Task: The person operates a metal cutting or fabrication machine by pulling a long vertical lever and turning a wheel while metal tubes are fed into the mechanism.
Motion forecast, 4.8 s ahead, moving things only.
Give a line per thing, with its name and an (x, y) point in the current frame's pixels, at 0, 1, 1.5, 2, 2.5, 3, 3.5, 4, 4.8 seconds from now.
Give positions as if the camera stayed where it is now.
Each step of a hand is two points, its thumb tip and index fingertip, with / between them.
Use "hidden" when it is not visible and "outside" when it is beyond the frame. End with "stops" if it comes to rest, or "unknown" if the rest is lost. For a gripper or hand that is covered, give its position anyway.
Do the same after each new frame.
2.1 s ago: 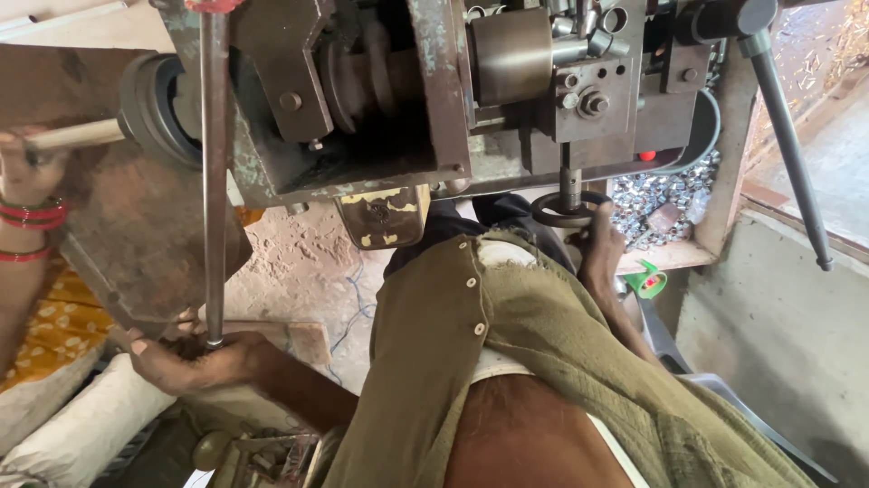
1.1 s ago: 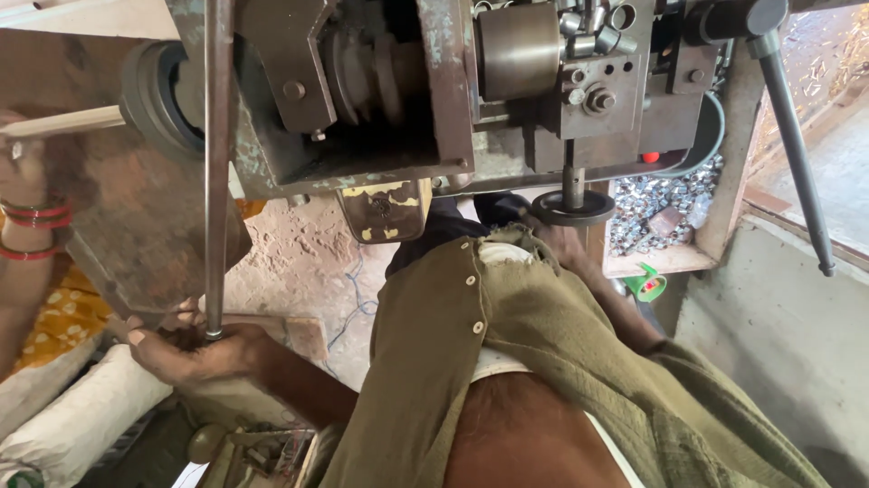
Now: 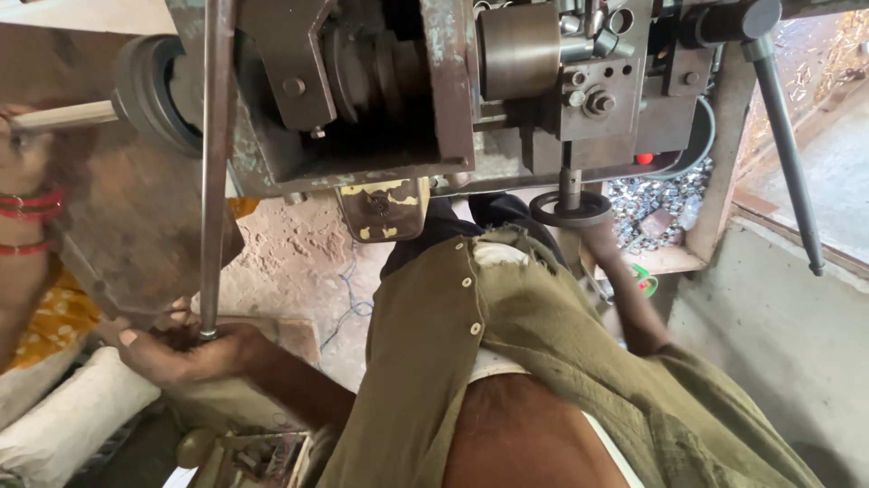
left hand: (168, 312)/(129, 337) (174, 313)/(136, 341) (187, 311)/(142, 344) (173, 319)/(136, 347) (165, 309)/(125, 339) (169, 305)/(129, 339) (167, 320)/(131, 341) (172, 319)/(139, 343) (177, 309)/(131, 344)
right hand: (567, 207)/(569, 197) (622, 205)/(589, 227) (595, 235)/(578, 232) (538, 220)/(543, 218) (533, 223)/(535, 214) (638, 206)/(588, 215) (631, 204)/(591, 227) (594, 231)/(583, 228) (598, 219)/(592, 202)

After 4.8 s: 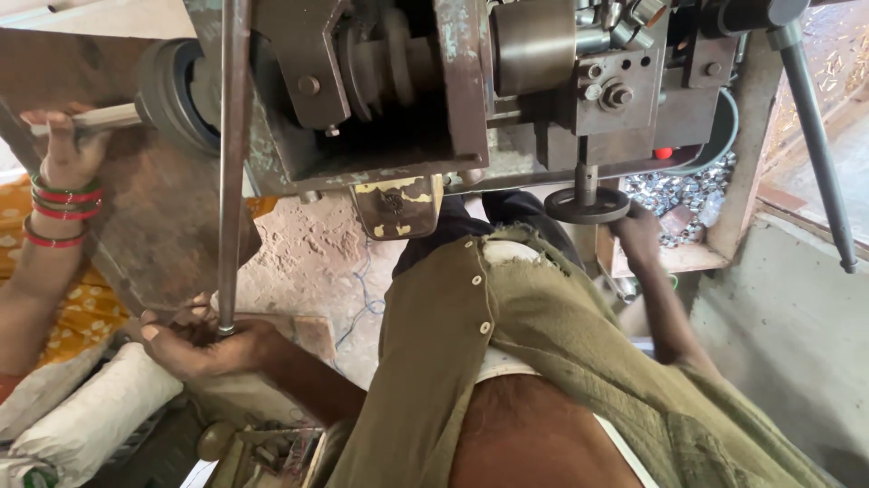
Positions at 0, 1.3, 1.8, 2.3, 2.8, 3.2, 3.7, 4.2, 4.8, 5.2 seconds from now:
left hand: (196, 300)/(152, 334) (198, 310)/(159, 336) (206, 303)/(163, 335) (197, 300)/(154, 330) (198, 297)/(155, 333) (205, 299)/(159, 336) (201, 303)/(161, 338) (212, 308)/(167, 339) (191, 308)/(153, 334) (189, 309)/(152, 334)
right hand: (610, 215)/(604, 199) (557, 220)/(563, 213) (556, 225)/(549, 211) (577, 228)/(571, 214) (625, 202)/(592, 206) (653, 202)/(613, 227) (545, 222)/(545, 213) (548, 219)/(546, 214) (605, 221)/(599, 210) (616, 204)/(592, 203)

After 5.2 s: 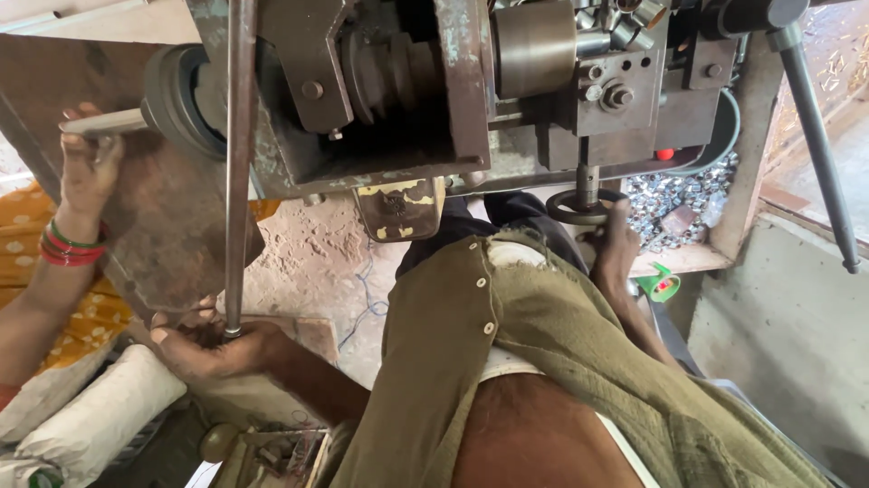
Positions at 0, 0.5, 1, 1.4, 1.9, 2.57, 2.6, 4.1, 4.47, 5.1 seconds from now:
long steel lever: (238, 167) (238, 166) (242, 164) (237, 164) (247, 167) (244, 167) (244, 166) (247, 164) (256, 164) (246, 164)
left hand: (198, 311)/(162, 335) (205, 300)/(170, 337) (208, 297)/(168, 335) (202, 305)/(162, 335) (214, 304)/(167, 334) (212, 297)/(170, 338) (212, 297)/(170, 338) (212, 303)/(174, 336) (195, 330)/(176, 319) (210, 300)/(171, 334)
right hand: (620, 205)/(596, 204) (658, 205)/(615, 226) (548, 217)/(548, 217) (563, 233)/(555, 230) (553, 229)/(555, 218) (648, 202)/(608, 205) (652, 201)/(610, 202) (600, 239)/(586, 237) (573, 211)/(559, 205) (584, 214)/(578, 217)

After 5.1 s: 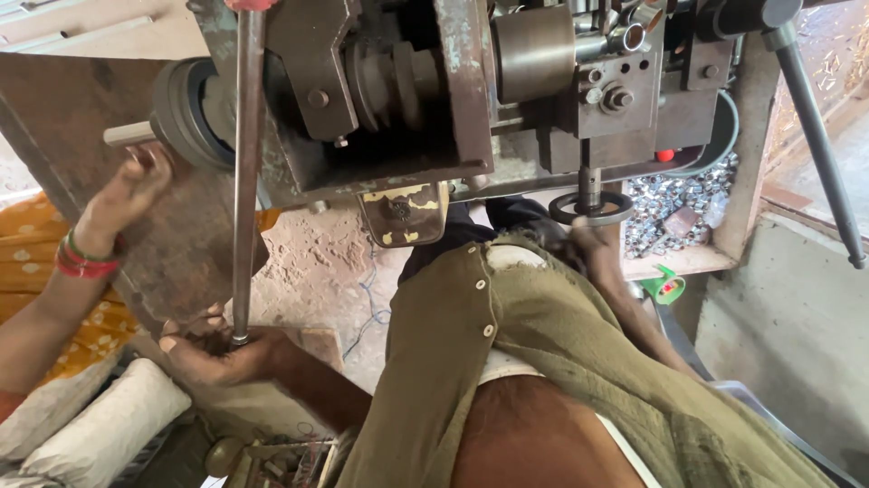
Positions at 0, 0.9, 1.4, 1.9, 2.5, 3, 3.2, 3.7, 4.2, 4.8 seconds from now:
long steel lever: (247, 175) (245, 176) (236, 164) (271, 183) (287, 187) (321, 162) (338, 155) (264, 209) hidden hidden
black handwheel: (591, 207) (589, 208) (585, 203) (591, 196) (581, 191) (546, 143) stops
left hand: (212, 311)/(173, 346) (212, 310)/(170, 348) (201, 312)/(159, 331) (203, 320)/(209, 296) (314, 317)/(281, 302) (328, 272)/(290, 259) (333, 265)/(308, 256) (278, 276)/(260, 248) unknown
right hand: (582, 220)/(576, 223) (655, 198)/(614, 222) (610, 228)/(597, 228) (592, 234)/(583, 238) (541, 231)/(534, 211) (541, 225)/(541, 215) (548, 226)/(549, 218) (590, 263)/(597, 266) (592, 322)/(593, 321) (587, 313)/(582, 309)

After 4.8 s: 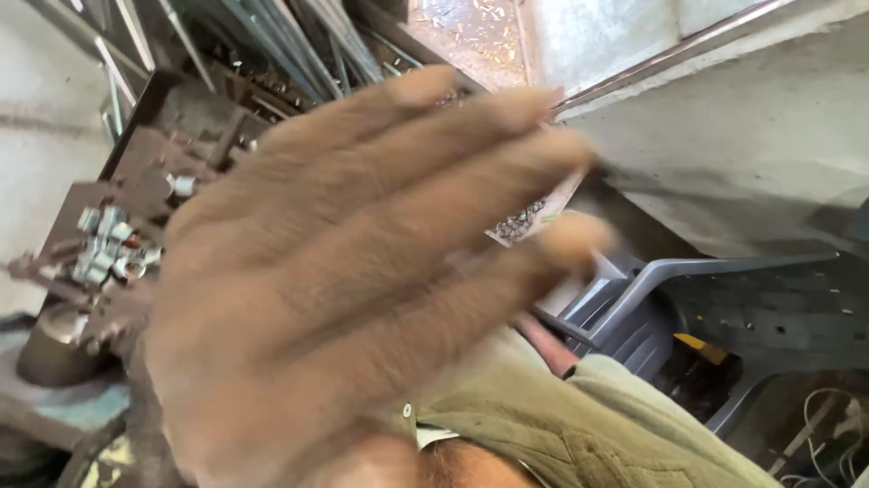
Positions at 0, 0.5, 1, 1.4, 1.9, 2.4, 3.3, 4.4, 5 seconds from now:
pile of cut metal tube pieces: (106, 247) (106, 247) (106, 247) (106, 247) (106, 247) (106, 247) outside outside hidden
left hand: (454, 348)/(483, 198) (606, 269)/(659, 198) (336, 271)/(341, 279) (295, 332)/(303, 337) (278, 317)/(280, 312) (302, 305)/(305, 301) (302, 307)/(305, 301) (271, 321)/(298, 298) (289, 312)/(304, 299)
right hand: (471, 287)/(471, 284) (483, 274)/(486, 277) (480, 246)/(495, 245) (246, 84)/outside (202, 58)/outside (165, 8)/outside outside outside outside

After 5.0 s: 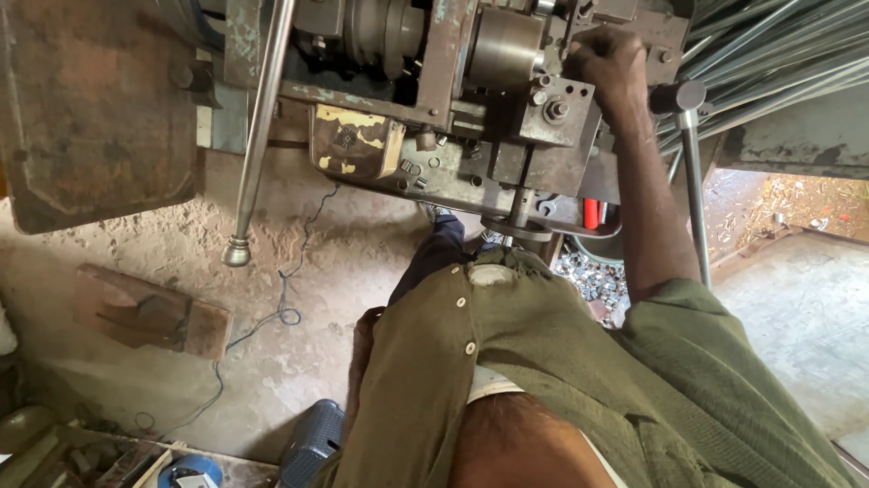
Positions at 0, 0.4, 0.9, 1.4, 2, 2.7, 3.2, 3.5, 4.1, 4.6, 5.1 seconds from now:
small cut metal tube piece: hidden hidden hidden hidden hidden (579, 143) (571, 142) (594, 117) (566, 221) (540, 255) hidden
left hand: (378, 303)/(387, 299) (382, 306)/(384, 299) (372, 305)/(384, 302) (366, 303)/(387, 299) (366, 318)/(384, 304) (358, 327)/(381, 314) (361, 322)/(377, 310) (375, 327)/(384, 314) (396, 313)/(399, 304) (419, 367)/(418, 359) (387, 341)/(387, 337)
right hand: (580, 51)/(576, 41) (577, 49)/(569, 34) (558, 53)/(551, 21) (597, 52)/(588, 48) (590, 63)/(608, 50) (599, 140)/(600, 129) (577, 148)/(581, 139) (602, 125)/(609, 114) (556, 201)/(554, 204) (517, 254)/(517, 242) (553, 276)/(551, 265)

